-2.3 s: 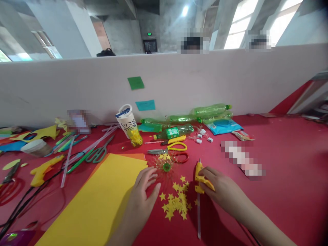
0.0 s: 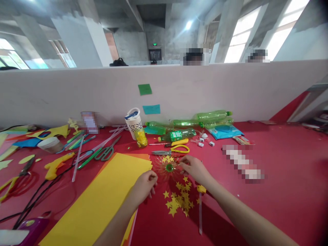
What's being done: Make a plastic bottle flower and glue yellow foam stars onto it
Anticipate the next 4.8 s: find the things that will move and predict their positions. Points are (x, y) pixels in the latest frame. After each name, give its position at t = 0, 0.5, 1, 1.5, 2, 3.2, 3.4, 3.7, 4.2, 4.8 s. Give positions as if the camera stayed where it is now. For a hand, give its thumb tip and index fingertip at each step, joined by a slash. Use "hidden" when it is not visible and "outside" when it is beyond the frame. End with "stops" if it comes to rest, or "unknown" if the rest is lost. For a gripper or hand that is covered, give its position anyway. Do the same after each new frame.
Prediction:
green plastic bottle flower with yellow stars: (169, 167) (169, 167) (168, 167) (169, 163) (168, 165) (167, 167) (167, 167) (162, 167) (159, 166) (157, 165)
left hand: (158, 176)/(157, 180) (164, 178)/(161, 167) (167, 176)/(165, 168) (167, 170)/(166, 160) (169, 168)/(163, 161) (169, 171)/(162, 165) (169, 171)/(162, 165) (165, 169)/(157, 164) (163, 169)/(155, 164) (160, 169)/(153, 163)
right hand: (182, 163)/(180, 164) (182, 162)/(179, 162) (181, 162)/(178, 162) (187, 154)/(185, 158) (188, 156)/(184, 158) (180, 171)/(178, 167) (179, 171)/(178, 172) (178, 171)/(180, 176) (180, 176)/(183, 176) (178, 175)/(181, 179)

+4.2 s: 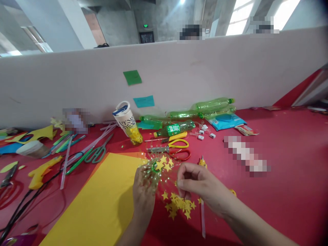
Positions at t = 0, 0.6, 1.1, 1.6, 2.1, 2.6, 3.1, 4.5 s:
green plastic bottle flower with yellow stars: (155, 167) (153, 166) (154, 167) (157, 169) (160, 172) (162, 172) (162, 173) (156, 173)
left hand: (158, 173)/(149, 167) (155, 172)/(146, 166) (158, 173)/(149, 167) (161, 175)/(153, 167) (161, 178)/(150, 169) (165, 178)/(155, 171) (163, 180)/(152, 171) (163, 179)/(152, 168)
right hand: (177, 184)/(182, 184) (175, 184)/(179, 188) (176, 189)/(177, 179) (179, 182)/(181, 182) (180, 184)/(177, 178) (184, 186)/(185, 190) (180, 184)/(179, 186) (178, 185)/(171, 182)

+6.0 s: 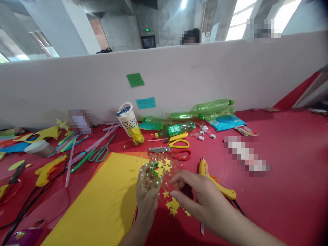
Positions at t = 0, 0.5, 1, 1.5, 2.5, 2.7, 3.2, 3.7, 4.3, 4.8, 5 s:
green plastic bottle flower with yellow stars: (156, 169) (160, 171) (160, 171) (160, 171) (153, 189) (149, 196) (147, 195) (149, 196) stops
left hand: (161, 176)/(149, 166) (165, 176)/(157, 166) unknown
right hand: (176, 194)/(173, 191) (187, 183)/(182, 184) (179, 182)/(176, 183) (183, 187)/(180, 189) (175, 197)/(176, 195) (172, 206)/(174, 201) (170, 195)/(169, 204) (170, 199)/(164, 204) (169, 212)/(168, 206) (170, 208)/(169, 207) (169, 210)/(169, 211)

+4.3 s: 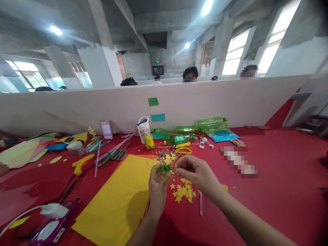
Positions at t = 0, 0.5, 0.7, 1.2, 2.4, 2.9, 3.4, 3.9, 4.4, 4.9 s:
right hand: (178, 171)/(178, 168) (179, 169)/(178, 169) (178, 170)/(178, 170) (180, 171)/(178, 170) (192, 168)/(187, 166) (182, 172)/(178, 169) (182, 167)/(180, 170) (182, 167)/(179, 169) (179, 167)/(178, 168) (179, 168)/(176, 164)

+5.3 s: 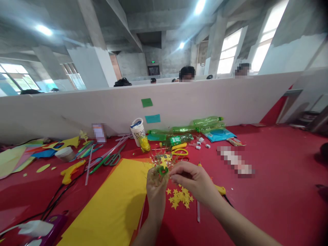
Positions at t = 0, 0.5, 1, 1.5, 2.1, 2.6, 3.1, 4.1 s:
left hand: (168, 174)/(159, 168) (164, 172)/(155, 167) (163, 170)/(155, 164) (164, 171)/(157, 163) (165, 171)/(159, 165) (166, 172)/(159, 166) (167, 172)/(159, 165) (169, 173)/(161, 166)
right hand: (173, 176)/(170, 177) (175, 177)/(176, 178) (175, 179)/(177, 178) (176, 181)/(179, 175) (177, 175)/(170, 170) (183, 172)/(177, 171) (176, 175)/(173, 175) (178, 174)/(177, 174)

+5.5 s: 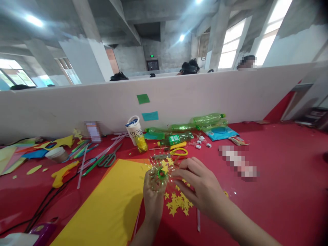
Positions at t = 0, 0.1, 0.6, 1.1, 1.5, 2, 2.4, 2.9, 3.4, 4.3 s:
green plastic bottle flower with yellow stars: (161, 174) (162, 174) (166, 165) (166, 170) (167, 170) (163, 169) stops
left hand: (167, 176)/(158, 171) (167, 175)/(158, 169) (169, 168)/(161, 163) (169, 174)/(162, 169) (170, 175)/(164, 171) (167, 173)/(159, 169) stops
right hand: (178, 179)/(172, 178) (179, 177)/(172, 177) (179, 166)/(173, 166) (182, 169)/(177, 167) (181, 170)/(177, 167) (175, 172)/(176, 175) (172, 173)/(172, 176) (174, 172)/(173, 176) (170, 175)/(168, 178) (175, 171)/(174, 174)

